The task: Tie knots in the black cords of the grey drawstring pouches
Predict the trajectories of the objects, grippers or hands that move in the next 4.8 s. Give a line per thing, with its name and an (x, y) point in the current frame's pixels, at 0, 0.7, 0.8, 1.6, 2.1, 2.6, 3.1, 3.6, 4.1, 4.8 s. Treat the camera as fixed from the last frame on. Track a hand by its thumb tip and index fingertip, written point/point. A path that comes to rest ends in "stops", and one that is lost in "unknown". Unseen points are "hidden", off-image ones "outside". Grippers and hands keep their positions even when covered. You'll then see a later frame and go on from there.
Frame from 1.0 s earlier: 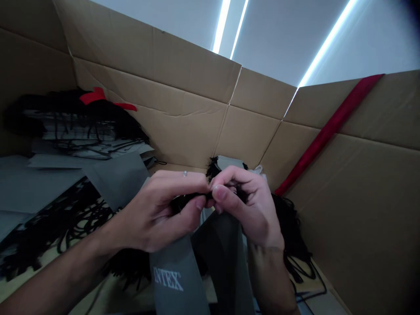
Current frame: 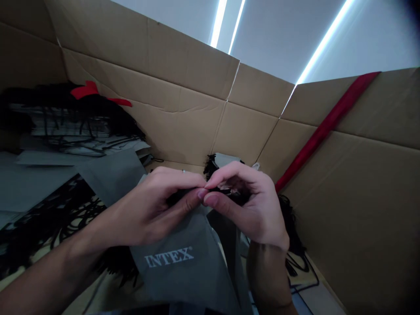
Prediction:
grey INTEX drawstring pouch: (180, 261) (169, 282) (175, 276) (186, 265) (163, 272) (170, 265) (178, 265) (178, 268) (168, 279) (140, 268)
grey INTEX drawstring pouch: (230, 249) (234, 268) (239, 264) (227, 247) (223, 249) (224, 246) (236, 249) (230, 242) (231, 259) (234, 243)
left hand: (210, 195)/(203, 212) (240, 221)/(205, 206) (224, 204)/(193, 208) (207, 193)/(212, 199) (210, 189)/(205, 199) (212, 198)/(210, 200) (208, 191)/(205, 210) (211, 202)/(195, 221) (210, 196)/(185, 223) (208, 179)/(202, 196)
right hand: (194, 215)/(208, 190) (213, 220)/(208, 189) (212, 210)/(211, 176) (200, 196)/(213, 191) (198, 198)/(213, 181) (198, 192)/(214, 188) (211, 182)/(219, 177) (196, 225)/(211, 197) (210, 211)/(211, 186) (232, 185)/(245, 180)

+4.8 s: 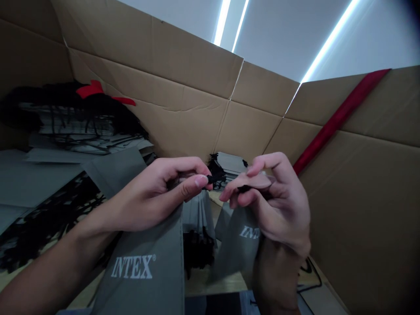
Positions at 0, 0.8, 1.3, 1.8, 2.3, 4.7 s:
grey INTEX drawstring pouch: (146, 262) (200, 239) (200, 230) (200, 238) (198, 238) (192, 257)
grey INTEX drawstring pouch: (238, 241) (238, 226) (248, 245) (249, 251) hidden hidden
left hand: (212, 177)/(205, 194) (213, 182)/(214, 185) (216, 181)/(219, 180) (204, 193)/(216, 199) (197, 193)/(212, 200) (201, 209)/(182, 230)
right hand: (236, 184)/(249, 179) (215, 194)/(223, 189) (221, 183)/(220, 183) (215, 193)/(216, 192) (217, 193)/(216, 192) (216, 208)/(215, 208)

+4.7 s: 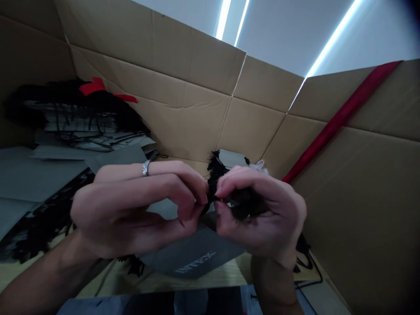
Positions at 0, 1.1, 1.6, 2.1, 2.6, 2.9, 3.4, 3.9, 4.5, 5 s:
grey INTEX drawstring pouch: (194, 250) (197, 239) (199, 242) (186, 257) (197, 236) (202, 239) (203, 234) (198, 234) (194, 241) (187, 255)
left hand: (202, 204)/(183, 225) (189, 221)/(219, 197) (198, 213)/(202, 210) (216, 200)/(197, 196) (213, 189)/(213, 179) (195, 210)/(220, 197) (193, 208)/(222, 201) (201, 201)/(203, 198) (209, 186)/(213, 190) (215, 200)/(220, 206)
right hand: (217, 204)/(217, 203) (221, 189)/(220, 189) (215, 194)/(218, 192) (214, 196)/(215, 198) (220, 185)/(219, 184) (218, 186)/(219, 186) (216, 182)/(217, 184) (215, 183)/(216, 184) (217, 192)/(227, 182) (205, 212)/(216, 197)

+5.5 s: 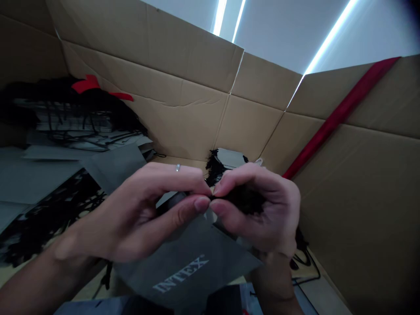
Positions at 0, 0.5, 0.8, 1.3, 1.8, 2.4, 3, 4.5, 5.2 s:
grey INTEX drawstring pouch: (184, 264) (187, 252) (185, 250) (188, 256) (193, 253) (190, 252) (144, 265) (147, 273) (143, 264)
grey INTEX drawstring pouch: hidden (233, 215) (234, 215) (235, 217) (233, 215) (239, 211) (220, 237) (209, 250) (235, 255)
left hand: (208, 200)/(202, 217) (208, 189)/(205, 204) (205, 189)/(195, 210) (203, 185)/(198, 207) (211, 192)/(197, 213) (201, 172)/(189, 201) (204, 176)/(189, 203) (204, 176)/(190, 208) (202, 162)/(183, 197)
right hand: (199, 207)/(213, 196) (207, 194)/(218, 184) (212, 190)/(219, 186) (206, 195)/(219, 183) (204, 192)/(215, 186) (248, 168)/(236, 183) (217, 193)/(230, 189) (199, 202)/(213, 199) (240, 176)/(243, 191)

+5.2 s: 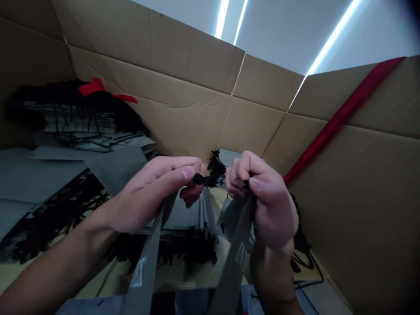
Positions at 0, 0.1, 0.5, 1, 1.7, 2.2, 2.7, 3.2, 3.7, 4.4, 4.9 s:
grey INTEX drawstring pouch: (146, 262) (142, 258) (147, 250) (148, 244) (151, 270) (164, 266) (158, 268) (175, 252) (227, 180) (192, 215) outside
grey INTEX drawstring pouch: (236, 255) (239, 249) (209, 233) (210, 233) (204, 256) (221, 263) (221, 260) (249, 289) (238, 266) (227, 270) (232, 266)
left hand: (203, 163)/(185, 197) (205, 163)/(185, 194) (210, 169)/(187, 196) (209, 168)/(187, 195) (214, 189)/(189, 214) (212, 194)/(197, 221) unknown
right hand: (241, 177)/(245, 192) (235, 179)/(239, 189) (204, 196)/(221, 189) (201, 197)/(219, 181) (190, 207)/(215, 200) (195, 218)/(219, 200) (198, 222)/(220, 197) (214, 274)/(221, 190) (253, 178)/(255, 191) (235, 211)/(225, 225) unknown

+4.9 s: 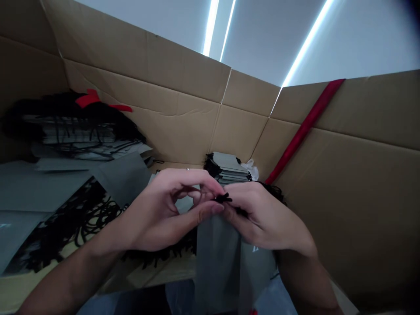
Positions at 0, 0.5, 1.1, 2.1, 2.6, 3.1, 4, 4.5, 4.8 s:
grey INTEX drawstring pouch: (218, 258) (202, 224) (205, 220) (203, 213) (203, 217) (207, 218) (205, 215) stops
grey INTEX drawstring pouch: (238, 231) (241, 228) (229, 227) (237, 208) (238, 210) (234, 212) (229, 214) stops
left hand: (225, 205)/(224, 204) (222, 189)/(219, 193) (221, 184)/(217, 193) (224, 179)/(218, 180) (222, 178)/(222, 179) (217, 182)/(219, 180) (210, 180)/(208, 182) (213, 192)/(216, 188) (207, 189)/(211, 190)

